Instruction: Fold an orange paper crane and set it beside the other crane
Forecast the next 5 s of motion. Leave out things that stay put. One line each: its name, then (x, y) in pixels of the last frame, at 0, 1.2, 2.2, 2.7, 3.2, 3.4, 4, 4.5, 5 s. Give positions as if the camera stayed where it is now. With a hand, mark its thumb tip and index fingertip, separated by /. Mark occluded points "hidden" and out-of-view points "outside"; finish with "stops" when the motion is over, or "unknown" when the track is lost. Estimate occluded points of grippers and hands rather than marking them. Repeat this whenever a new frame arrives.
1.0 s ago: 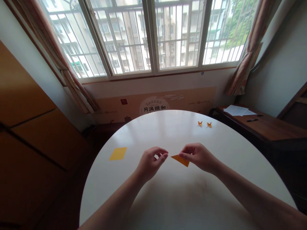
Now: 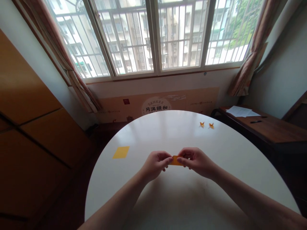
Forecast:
folded orange origami paper: (176, 160) (175, 170) (180, 176) (181, 177) (181, 177) (182, 180) stops
left hand: (174, 159)/(174, 162) (174, 163)/(174, 162) (175, 180)/(181, 186) (175, 189)/(183, 193) (176, 197)/(178, 195) (176, 203)/(178, 196) (185, 209)/(190, 197) (187, 209)/(189, 195) (187, 210)/(192, 197)
right hand: (177, 158)/(177, 161) (180, 176)/(176, 178) (183, 183)/(181, 182) (185, 183)/(184, 184) (184, 178)/(185, 182) (182, 177)/(184, 181) (183, 177)/(186, 179) stops

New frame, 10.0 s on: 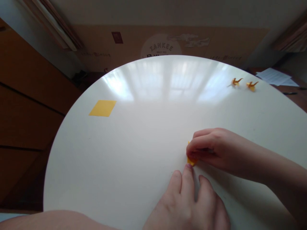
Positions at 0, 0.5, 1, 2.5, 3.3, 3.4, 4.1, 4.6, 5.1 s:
folded orange origami paper: (191, 158) (190, 153) (192, 155) (193, 148) (188, 138) (188, 136) (185, 135) (185, 139) (188, 137)
left hand: (206, 202)/(210, 192) (205, 199)/(209, 188) (207, 205)/(204, 200) (183, 159)/(186, 169) (177, 150)/(179, 154) (177, 148)/(179, 153) (175, 140)/(188, 128) (181, 137)/(186, 126) (190, 130)/(187, 134)
right hand: (194, 155)/(194, 163) (193, 160)/(191, 163) (202, 157)/(191, 162) (207, 127)/(195, 126) (205, 131)/(192, 129) (205, 132)/(192, 131) (202, 132)/(190, 132) (193, 144)/(187, 146) (196, 139)/(191, 145)

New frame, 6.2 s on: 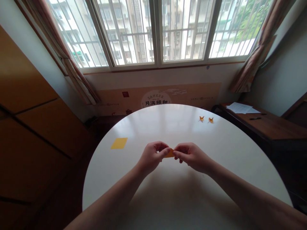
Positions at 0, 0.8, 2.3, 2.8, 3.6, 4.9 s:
folded orange origami paper: (170, 153) (171, 159) (181, 146) (173, 150) (175, 150) (174, 153)
left hand: (171, 149)/(170, 152) (171, 155)/(169, 157) (167, 147)/(165, 149) (170, 149)/(168, 155) (170, 151)/(163, 159) (175, 151)/(175, 152)
right hand: (172, 153)/(173, 159) (171, 157)/(172, 160) (181, 138)/(181, 142) (174, 147)/(174, 149) (176, 147)/(176, 150) (176, 152)/(174, 152)

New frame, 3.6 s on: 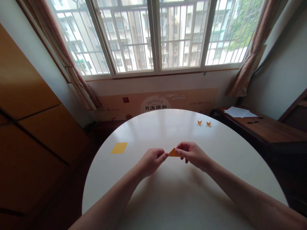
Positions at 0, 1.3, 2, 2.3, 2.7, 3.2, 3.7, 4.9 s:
folded orange origami paper: (174, 153) (174, 157) (174, 157) (171, 150) (175, 149) (175, 152) (175, 149) (176, 147)
left hand: (169, 155)/(162, 163) (174, 154)/(174, 156) (176, 155)/(175, 155) (171, 147)/(168, 148) (175, 147)/(171, 150) (178, 150)/(173, 151) (175, 149)/(172, 152) (176, 151)/(174, 150)
right hand: (175, 150)/(175, 153) (175, 156)/(173, 156) (181, 159)/(180, 159) (186, 156)/(185, 157) (179, 150)/(175, 144) (175, 152)/(176, 152) (176, 153)/(176, 153) (176, 151)/(177, 150)

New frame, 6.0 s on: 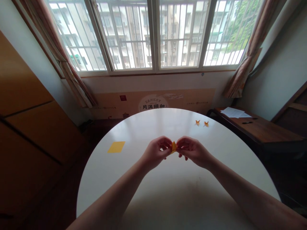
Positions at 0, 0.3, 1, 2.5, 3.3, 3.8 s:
folded orange origami paper: (174, 147) (175, 145) (178, 142) stops
left hand: (174, 151)/(172, 147) (170, 146)/(171, 152) (168, 147)/(178, 146) (175, 156)/(184, 142) (176, 155)/(183, 145) (178, 144)/(179, 143)
right hand: (176, 151)/(177, 147) (176, 146)/(175, 146) (180, 138)/(175, 141) (185, 136)/(180, 137) (183, 137)/(180, 141) (183, 136)/(180, 140)

